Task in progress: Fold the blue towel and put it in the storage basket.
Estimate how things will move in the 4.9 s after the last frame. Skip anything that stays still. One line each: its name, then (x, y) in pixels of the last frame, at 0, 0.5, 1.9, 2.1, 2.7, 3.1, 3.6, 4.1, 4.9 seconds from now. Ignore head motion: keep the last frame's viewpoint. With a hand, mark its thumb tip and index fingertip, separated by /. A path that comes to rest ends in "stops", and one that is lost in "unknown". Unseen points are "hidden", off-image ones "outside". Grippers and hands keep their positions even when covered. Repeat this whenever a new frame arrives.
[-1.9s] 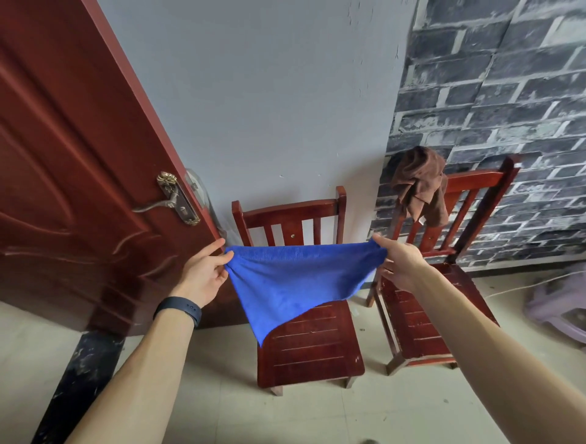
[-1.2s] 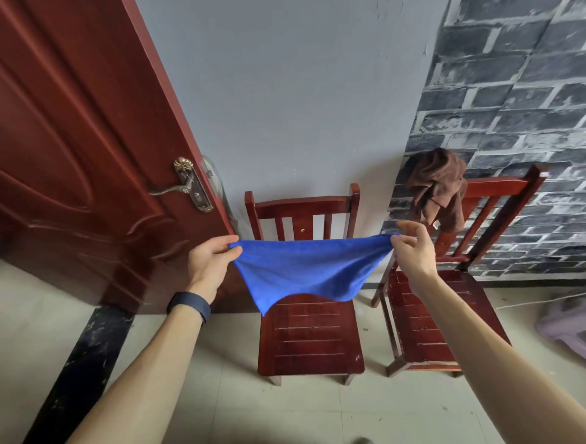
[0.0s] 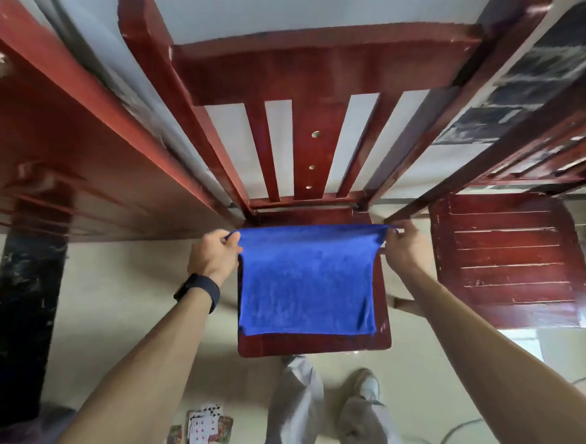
blue towel: (308, 279) (307, 266) (307, 264) (307, 264) (317, 290) (362, 440) (352, 414) (340, 291) (314, 328)
left hand: (237, 233)/(239, 242) (251, 303)/(241, 301) (247, 324)/(241, 322) (249, 323)/(249, 325) (230, 329)/(219, 327) (217, 407)/(219, 377) (171, 421)/(173, 419) (175, 260)/(188, 250) (235, 377)/(237, 371)
right hand: (390, 227)/(384, 226) (366, 309)/(379, 307) (372, 323)/(377, 326) (367, 325)/(371, 324) (422, 324)/(431, 321) (542, 418)/(525, 367) (539, 422)/(547, 423) (514, 261)/(512, 254) (407, 376)/(407, 375)

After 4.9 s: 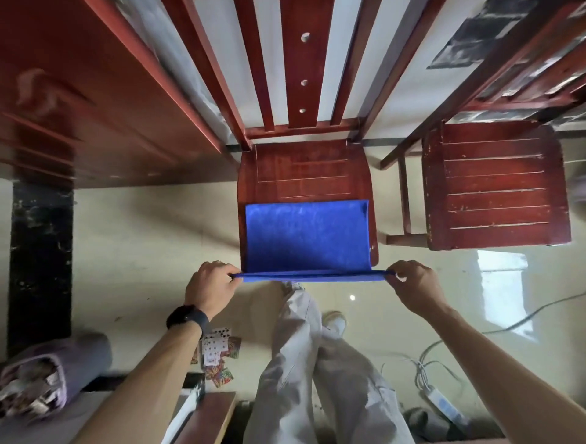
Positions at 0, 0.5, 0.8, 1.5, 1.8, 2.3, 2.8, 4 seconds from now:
blue towel: (308, 241) (307, 232) (307, 231) (306, 229) (306, 229) (320, 207) (315, 205) (315, 212)
left hand: (238, 279)/(240, 276) (249, 214)/(247, 216) (248, 204)/(247, 212) (286, 230)/(276, 213) (283, 229)/(271, 207) (312, 189)/(333, 167) (302, 265)/(301, 269) (287, 195)/(284, 204)
right hand: (388, 277)/(388, 277) (369, 207)/(370, 210) (369, 198)/(370, 205) (323, 224)/(329, 208) (328, 228)/(337, 207) (329, 255)/(341, 245) (346, 255)/(349, 257) (346, 195)/(347, 201)

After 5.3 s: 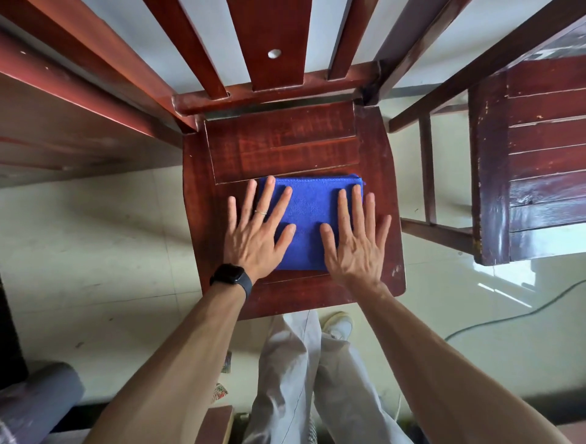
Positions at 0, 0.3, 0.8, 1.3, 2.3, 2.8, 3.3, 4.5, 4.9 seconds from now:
blue towel: (309, 222) (310, 222) (311, 224) (387, 279) hidden hidden outside outside outside
left hand: (289, 227)/(285, 191) (265, 218)/(251, 200) (273, 226)/(270, 215) (336, 265)/(343, 237) unknown
right hand: (326, 226)/(344, 195) (355, 220)/(369, 204) (347, 229)/(354, 218) (444, 294)/(432, 265) unknown

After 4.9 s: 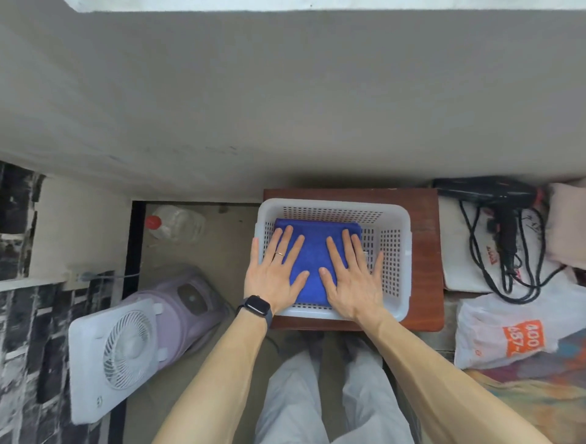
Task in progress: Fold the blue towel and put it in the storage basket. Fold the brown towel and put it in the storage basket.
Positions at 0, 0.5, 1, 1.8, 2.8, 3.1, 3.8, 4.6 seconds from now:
left hand: (305, 269)/(296, 235) (289, 268)/(279, 236) outside unknown
right hand: (325, 267)/(334, 237) (329, 275)/(320, 251) outside unknown

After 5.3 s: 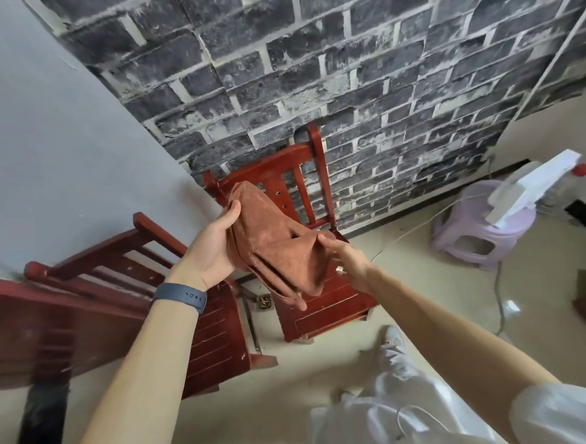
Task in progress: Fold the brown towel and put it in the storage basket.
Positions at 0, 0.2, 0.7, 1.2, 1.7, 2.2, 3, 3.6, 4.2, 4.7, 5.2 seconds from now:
brown towel: (275, 247) (270, 257) (280, 256) (282, 268) (284, 266) (275, 265) (305, 328) (308, 281) stops
left hand: (243, 203)/(260, 202) (213, 210)/(223, 204) (209, 231)/(211, 235) (200, 273)/(204, 269) (204, 265)/(207, 268) (216, 267)/(206, 251) (253, 340)/(251, 324) (259, 282)/(258, 285) (286, 309)/(282, 315) (283, 319)/(284, 323) (298, 335)/(295, 338)
right hand: (317, 236)/(315, 244) (335, 222)/(334, 226) (341, 205)/(345, 214) (347, 208)/(349, 207) (348, 194)/(351, 193) (356, 202)/(348, 193) (380, 296)/(377, 282) (355, 252)/(353, 249) (352, 282)/(357, 279) (360, 293)/(364, 295) (367, 307)/(373, 307)

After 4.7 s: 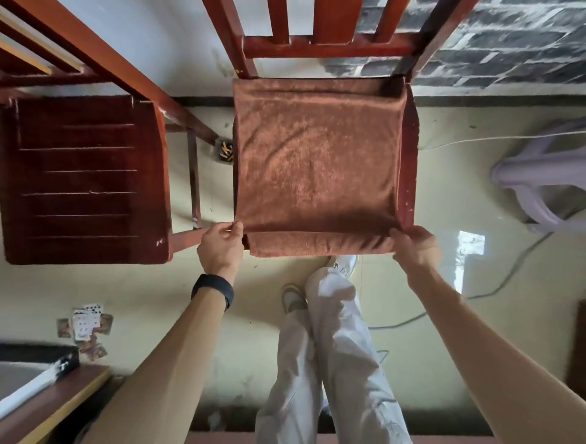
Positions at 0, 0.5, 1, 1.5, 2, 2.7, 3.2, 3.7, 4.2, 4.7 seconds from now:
brown towel: (319, 167) (320, 168) (321, 167) (322, 181) (353, 366) (383, 334) (381, 320) (393, 85) (331, 201) (330, 201)
left hand: (240, 220)/(239, 226) (257, 247)/(252, 249) (248, 248)/(249, 249) (224, 242)/(215, 236) (91, 280)/(125, 242) outside (109, 241)/(75, 239) (129, 81)/(107, 73) (211, 285)/(219, 277) (245, 215)/(240, 214)
right hand: (392, 231)/(394, 233) (386, 250)/(393, 251) (401, 246)/(404, 241) (425, 245)/(437, 241) outside outside outside outside (427, 276)/(428, 273) (426, 228)/(428, 231)

